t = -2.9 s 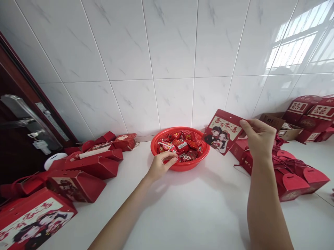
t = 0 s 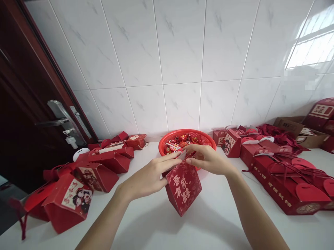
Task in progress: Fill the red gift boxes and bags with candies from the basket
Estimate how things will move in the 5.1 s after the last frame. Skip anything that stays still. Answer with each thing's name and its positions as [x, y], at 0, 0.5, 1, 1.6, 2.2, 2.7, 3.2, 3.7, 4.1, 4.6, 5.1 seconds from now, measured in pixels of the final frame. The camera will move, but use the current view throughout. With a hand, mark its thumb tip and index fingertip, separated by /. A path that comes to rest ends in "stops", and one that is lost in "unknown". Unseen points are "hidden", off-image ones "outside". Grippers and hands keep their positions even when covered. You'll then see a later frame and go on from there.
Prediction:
red floral gift box with gold characters: [183, 187] [182, 179] stops
left hand: [163, 175]/[185, 161] [175, 174]/[185, 163] [180, 161]/[170, 169] [185, 148]/[185, 150] [188, 163]/[193, 161] [191, 148]/[193, 151] [190, 157]/[194, 160] [194, 163]/[191, 159] [193, 140]/[191, 143] [188, 145]/[191, 147] [184, 154]/[182, 152]
right hand: [186, 160]/[183, 155] [188, 164]/[199, 165] [187, 163]/[196, 166] [197, 138]/[199, 142] [196, 141]/[197, 143] [196, 142]/[197, 144] [197, 143]/[197, 144] [196, 143]/[197, 144] [194, 141]/[194, 141] [196, 141]/[200, 143] [198, 141]/[200, 142]

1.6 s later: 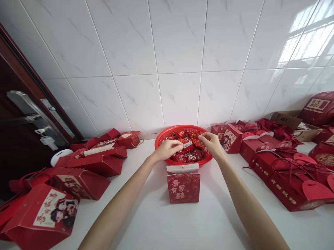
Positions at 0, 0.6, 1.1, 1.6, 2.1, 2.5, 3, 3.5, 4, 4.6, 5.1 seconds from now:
left hand: [185, 147]/[184, 149] [188, 162]/[192, 159] [191, 146]/[192, 148] [190, 155]/[194, 158] [194, 162]/[191, 158] [192, 137]/[190, 140] [187, 142]/[190, 145] [182, 152]/[181, 150] [187, 159]/[185, 158] [185, 161]/[183, 157] [189, 136]/[187, 141]

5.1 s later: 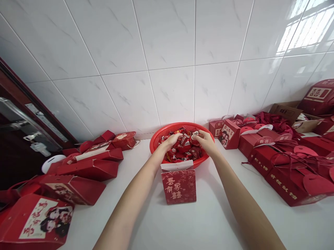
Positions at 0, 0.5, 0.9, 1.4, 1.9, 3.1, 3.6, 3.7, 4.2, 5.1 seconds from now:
handful of red wrapped candies: [195, 135] [195, 135] [196, 134] [196, 133] [197, 131] [183, 154] [180, 155] [178, 158] [178, 169] hidden
left hand: [185, 134]/[183, 139] [188, 137]/[187, 136] [174, 127]/[174, 129] [169, 133]/[169, 129] [174, 134]/[171, 129] [176, 170]/[181, 165] [175, 179]/[182, 167] [175, 180]/[182, 169] [175, 181]/[181, 170] [175, 184]/[181, 172]
right hand: [193, 136]/[195, 138] [191, 136]/[193, 136] [192, 134]/[195, 137] [193, 134]/[194, 136] [193, 130]/[192, 129] [184, 158]/[181, 158] [182, 158]/[180, 161] [180, 159]/[181, 163] [178, 162]/[189, 165] [175, 165]/[176, 170]

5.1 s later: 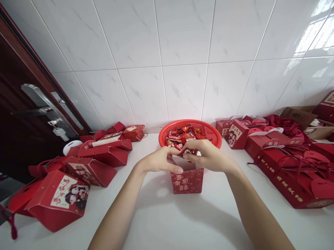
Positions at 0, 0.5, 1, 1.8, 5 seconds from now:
red floral gift box with gold characters: [187, 178] [187, 178] [189, 175] [190, 164] [254, 152]
left hand: [184, 173]/[189, 164] [184, 169]/[189, 157] [184, 158]/[189, 156] [180, 143]/[180, 138] unknown
right hand: [185, 156]/[185, 161] [192, 148]/[191, 147] [194, 156]/[195, 154] [199, 133]/[203, 144] [234, 125]/[235, 130]

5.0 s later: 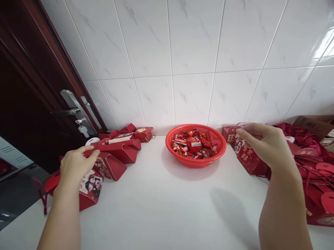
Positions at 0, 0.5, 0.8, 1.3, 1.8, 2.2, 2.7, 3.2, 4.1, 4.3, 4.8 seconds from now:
red floral gift box with gold characters: [252, 156] [254, 154] [254, 154] [253, 149] stops
red gift box with traditional wedding picture: hidden hidden hidden [182, 184] [197, 183] stops
right hand: [235, 130]/[237, 135] [246, 129]/[246, 135] [244, 130]/[245, 135] [212, 149]/[210, 151] [208, 160]/[215, 164] [213, 133]/[214, 137] [209, 134]/[209, 134] [208, 136]/[207, 137] [207, 137]/[206, 138] [207, 138]/[206, 139] [197, 139]/[200, 138]

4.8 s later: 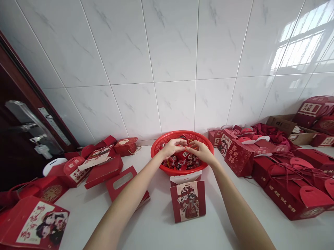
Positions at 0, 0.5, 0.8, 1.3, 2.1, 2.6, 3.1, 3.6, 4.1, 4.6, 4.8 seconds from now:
handful of red and orange wrapped candies: [189, 146] [199, 141] [202, 143] [205, 144] [204, 144] [204, 144] [204, 145] [200, 145] [198, 147] [195, 148] [194, 147]
left hand: [188, 149]/[188, 143] [193, 138]/[196, 138] [189, 169]/[191, 164] [185, 157]/[185, 158] [189, 171]/[191, 169] [188, 172]/[192, 171] [191, 171]/[191, 168] [193, 142]/[192, 141] [186, 135]/[188, 139] [187, 142]/[188, 137] [189, 141]/[186, 137]
right hand: [186, 148]/[188, 146] [196, 139]/[198, 140] [201, 139]/[206, 141] [202, 137]/[204, 139] [202, 134]/[205, 139] [202, 136]/[203, 139] [201, 134]/[204, 138] [198, 137]/[198, 137] [196, 139]/[195, 139] [189, 144]/[191, 144] [186, 147]/[189, 146]

